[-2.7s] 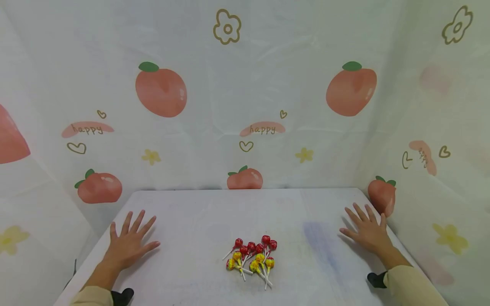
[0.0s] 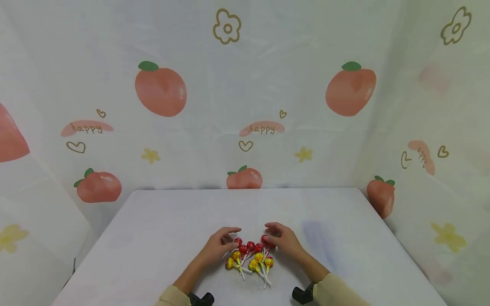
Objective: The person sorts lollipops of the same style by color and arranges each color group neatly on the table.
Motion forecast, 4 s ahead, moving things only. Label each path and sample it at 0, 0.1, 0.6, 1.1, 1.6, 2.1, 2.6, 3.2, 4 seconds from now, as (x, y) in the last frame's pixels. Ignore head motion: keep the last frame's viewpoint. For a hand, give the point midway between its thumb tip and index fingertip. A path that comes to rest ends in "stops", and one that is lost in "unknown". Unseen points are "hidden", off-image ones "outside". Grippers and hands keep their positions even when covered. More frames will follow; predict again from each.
red lollipop: (238, 242) (238, 242) (238, 243) (235, 237) (234, 211) stops
left hand: (238, 238) (238, 239) (238, 243) (235, 236) (233, 211) (234, 209) (233, 212) stops

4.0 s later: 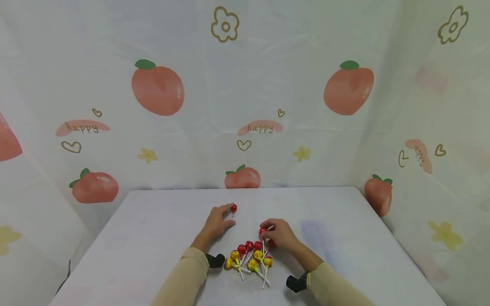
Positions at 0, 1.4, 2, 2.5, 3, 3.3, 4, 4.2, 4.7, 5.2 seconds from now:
red lollipop: (263, 232) (244, 207) stops
right hand: (257, 233) (241, 207) (238, 207) (238, 206) (239, 207) (239, 207) (240, 205) (241, 204) (243, 214) (256, 229)

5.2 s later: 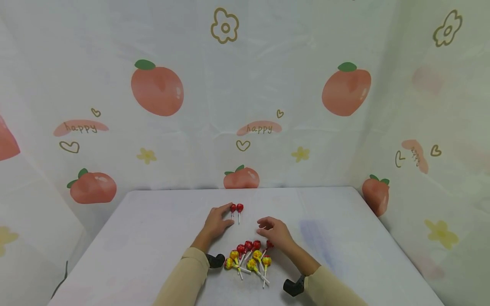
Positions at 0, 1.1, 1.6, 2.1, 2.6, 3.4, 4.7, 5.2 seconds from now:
red lollipop: (269, 245) (270, 243) (270, 231) (265, 213) (255, 208) (248, 208) stops
right hand: (255, 229) (265, 245) (265, 234) (261, 214) (251, 208) (245, 208) stops

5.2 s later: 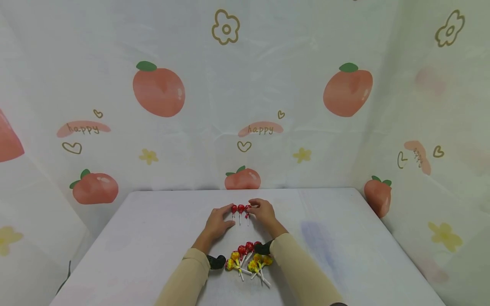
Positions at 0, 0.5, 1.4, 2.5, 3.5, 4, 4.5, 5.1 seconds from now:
red lollipop: (257, 244) (257, 244) (257, 244) (257, 245) (264, 231) (262, 215) (259, 207) (257, 208)
right hand: (246, 207) (249, 204) (252, 236) (250, 246) (259, 234) (256, 215) (254, 208) (254, 208)

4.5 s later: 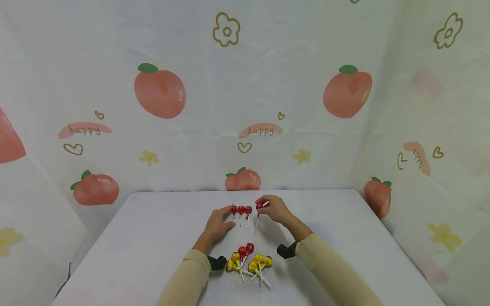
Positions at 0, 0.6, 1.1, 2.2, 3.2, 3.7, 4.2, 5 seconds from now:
red lollipop: (250, 247) (250, 247) (250, 247) (250, 247) (250, 247) (250, 247) (250, 247) (256, 239)
right hand: (254, 209) (254, 209) (253, 210) (254, 209) (250, 217) (244, 238) (243, 247) (251, 240)

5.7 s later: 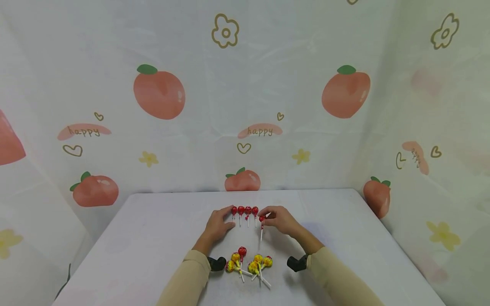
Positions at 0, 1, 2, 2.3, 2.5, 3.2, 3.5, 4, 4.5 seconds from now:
right hand: (257, 221) (260, 212) (258, 211) (258, 210) (258, 211) (259, 208) (257, 203) (244, 215) (235, 238)

